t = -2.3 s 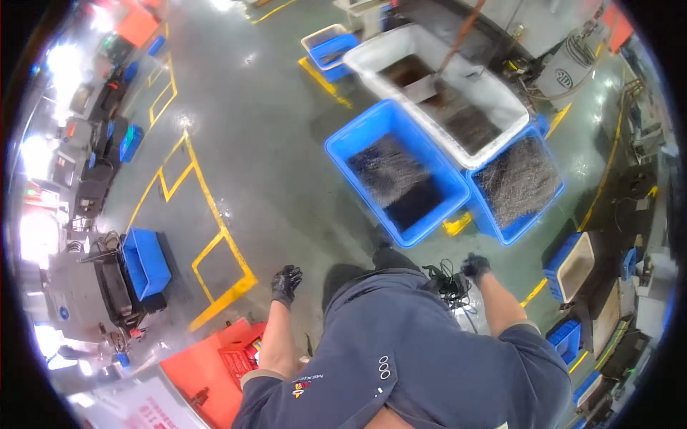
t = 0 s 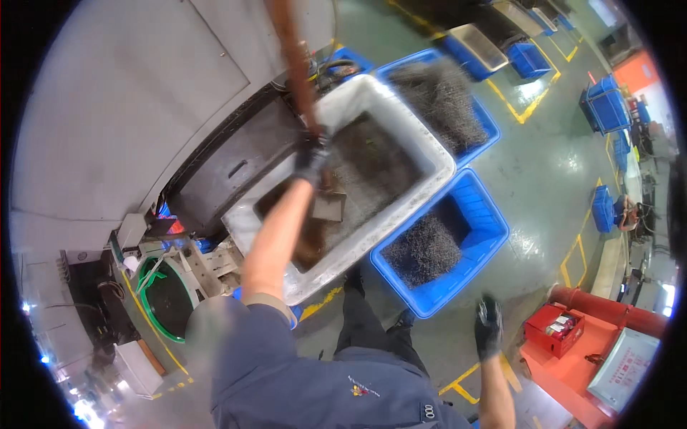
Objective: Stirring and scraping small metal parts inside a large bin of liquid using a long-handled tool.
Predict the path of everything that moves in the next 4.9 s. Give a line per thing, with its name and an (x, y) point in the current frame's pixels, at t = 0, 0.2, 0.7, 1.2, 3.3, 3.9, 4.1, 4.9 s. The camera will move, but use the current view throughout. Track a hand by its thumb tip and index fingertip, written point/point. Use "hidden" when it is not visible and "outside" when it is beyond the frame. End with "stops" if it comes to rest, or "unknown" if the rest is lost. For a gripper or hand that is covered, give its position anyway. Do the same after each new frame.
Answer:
long wooden-handled metal shovel: (309, 123) (434, 214) (444, 284) (409, 307) (589, 244) (611, 168) (612, 149) (610, 88)
left hand: (340, 137)/(338, 136) (420, 208)/(423, 199) (447, 291)/(447, 286) (387, 281)/(397, 281) (515, 200)/(519, 207) (576, 143)/(577, 147) (575, 129)/(577, 132) (585, 75)/(586, 78)
right hand: (486, 317)/(488, 308) (455, 268)/(459, 239) (501, 338)/(508, 336) (463, 395)/(470, 389) (589, 270)/(589, 271) (613, 226)/(612, 225) (623, 203)/(622, 203) (625, 128)/(624, 129)

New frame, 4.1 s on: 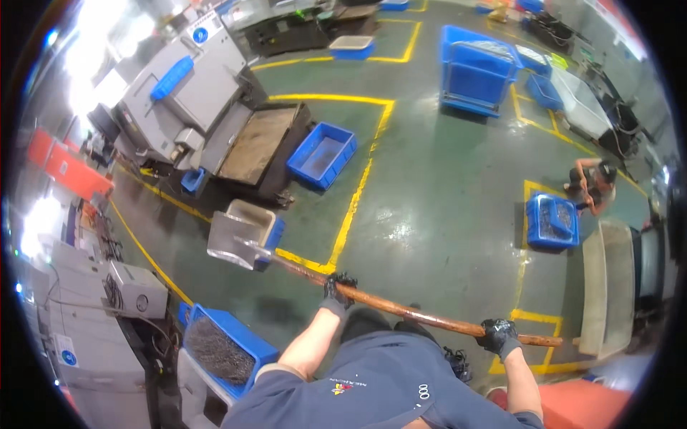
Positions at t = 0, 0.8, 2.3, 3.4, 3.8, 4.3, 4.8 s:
long wooden-handled metal shovel: (370, 300) (384, 120) (429, 25) (479, 29) (512, 37) (535, 47) (553, 52)
left hand: (334, 277)/(339, 279) (352, 120)/(357, 122) (419, 30)/(417, 30) (483, 37)/(483, 38) (519, 45)/(518, 45) (544, 64)/(543, 64) (559, 74)/(556, 76)
right hand: (480, 338)/(484, 332) (466, 125)/(469, 125) (459, 25)/(462, 28) (474, 23)/(475, 27) (496, 26)/(496, 30) (515, 25)/(514, 26) (547, 26)/(549, 26)

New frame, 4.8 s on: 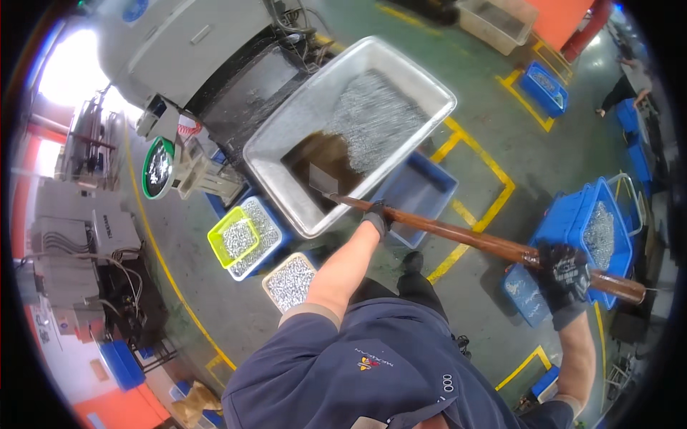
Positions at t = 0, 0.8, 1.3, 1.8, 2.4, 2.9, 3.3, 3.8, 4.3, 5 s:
long wooden-handled metal shovel: (429, 225) (358, 150) (270, 87) (205, 161) (222, 203) (269, 206) (313, 193) (324, 188) (306, 177) (311, 176)
left hand: (378, 198)/(389, 203) (358, 152)/(365, 159) (266, 110)/(261, 102) (94, 168)/(100, 156) (142, 233)/(145, 227) (200, 254)/(209, 261) (235, 264)/(227, 270) (248, 246)/(241, 252) (247, 236)/(243, 242) (238, 230)/(233, 236)
right hand: (538, 260)/(550, 247) (357, 130)/(357, 108) (277, 117)/(272, 110) (193, 174)/(192, 165) (216, 221)/(216, 219) (292, 204)/(295, 194) (331, 178)/(327, 188) (329, 185)/(328, 193) (355, 209)/(354, 215) (342, 211)/(341, 215)

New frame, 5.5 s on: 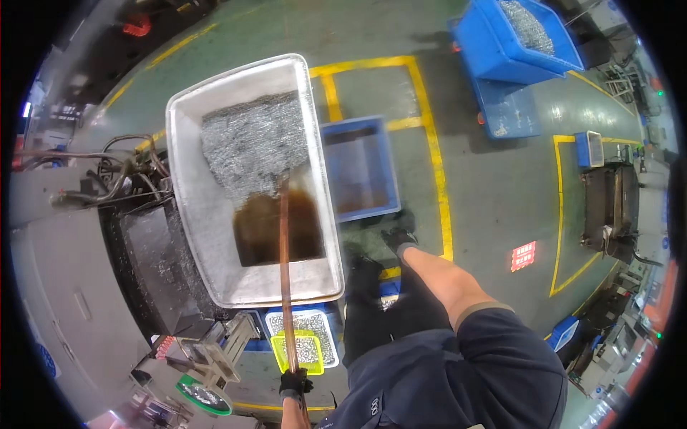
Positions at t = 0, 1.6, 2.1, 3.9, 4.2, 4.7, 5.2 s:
long wooden-handled metal shovel: (284, 268) (290, 271) (318, 277) (372, 258) (374, 256) (375, 250) (302, 329)
left hand: (306, 365)/(305, 369) (324, 376)/(327, 382) (356, 381)/(359, 383) (361, 360)/(363, 358) (366, 344)/(376, 345) (363, 374)/(366, 371) outside/(327, 428)
right hand: (385, 230)/(394, 222) (353, 233)/(344, 230) (306, 250)/(308, 254) (368, 212)/(370, 214) (370, 210)/(379, 207) (364, 227)/(367, 228) (294, 301)/(293, 305)

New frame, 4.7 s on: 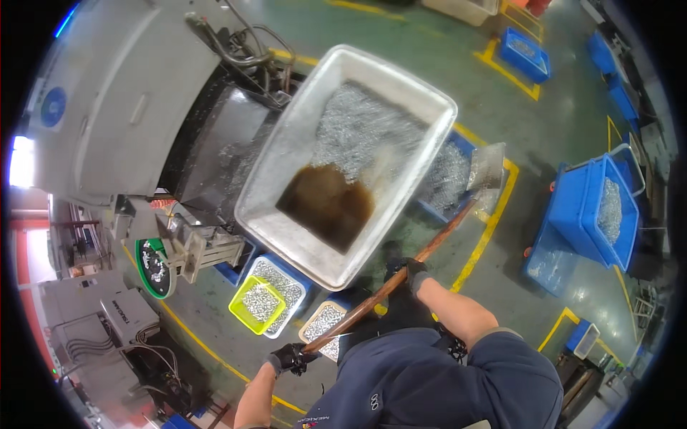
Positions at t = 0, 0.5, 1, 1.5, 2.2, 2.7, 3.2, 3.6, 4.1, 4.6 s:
long wooden-handled metal shovel: (399, 277) (300, 288) (274, 294) (271, 280) (320, 248) (327, 264) (332, 266) (354, 272) (384, 273) (384, 274)
left hand: (315, 357)/(316, 357) (247, 381)/(242, 378) (225, 376)/(218, 375) (216, 349)/(208, 341) (290, 327)/(285, 325) (294, 363)/(291, 361) (283, 369)/(278, 364) (281, 363)/(276, 356) (317, 334)/(314, 333) (305, 339)/(316, 344)
right hand: (402, 256)/(402, 258) (307, 265)/(304, 267) (278, 276)/(276, 281) (283, 260)/(280, 263) (324, 220)/(324, 222) (328, 243)/(328, 243) (336, 238)/(333, 239) (363, 243)/(363, 243) (403, 243)/(401, 246) (400, 247)/(410, 252)

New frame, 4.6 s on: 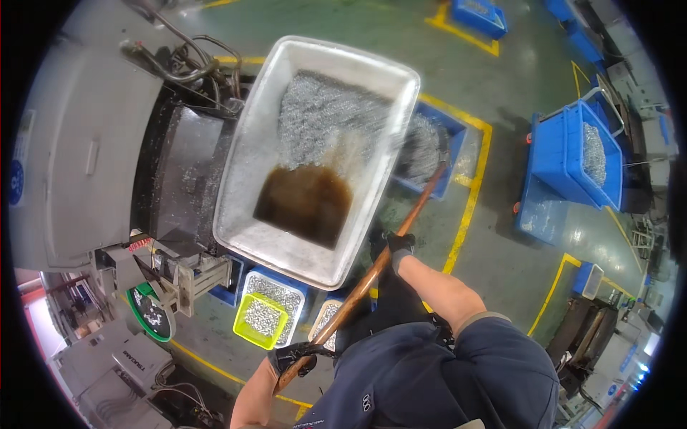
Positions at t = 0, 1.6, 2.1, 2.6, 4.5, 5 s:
long wooden-handled metal shovel: (378, 266) (305, 240) (308, 234) (308, 243) (298, 240) (308, 256)
left hand: (315, 352)/(327, 353) (280, 381)/(269, 387) (275, 372)/(272, 379) (276, 397)/(271, 392) (266, 368)/(260, 375) (262, 379)/(252, 380)
right hand: (388, 233)/(399, 235) (381, 163)/(389, 150) (421, 142)/(426, 134) (414, 95)/(418, 89) (371, 184)/(367, 177) (312, 226)/(312, 228)

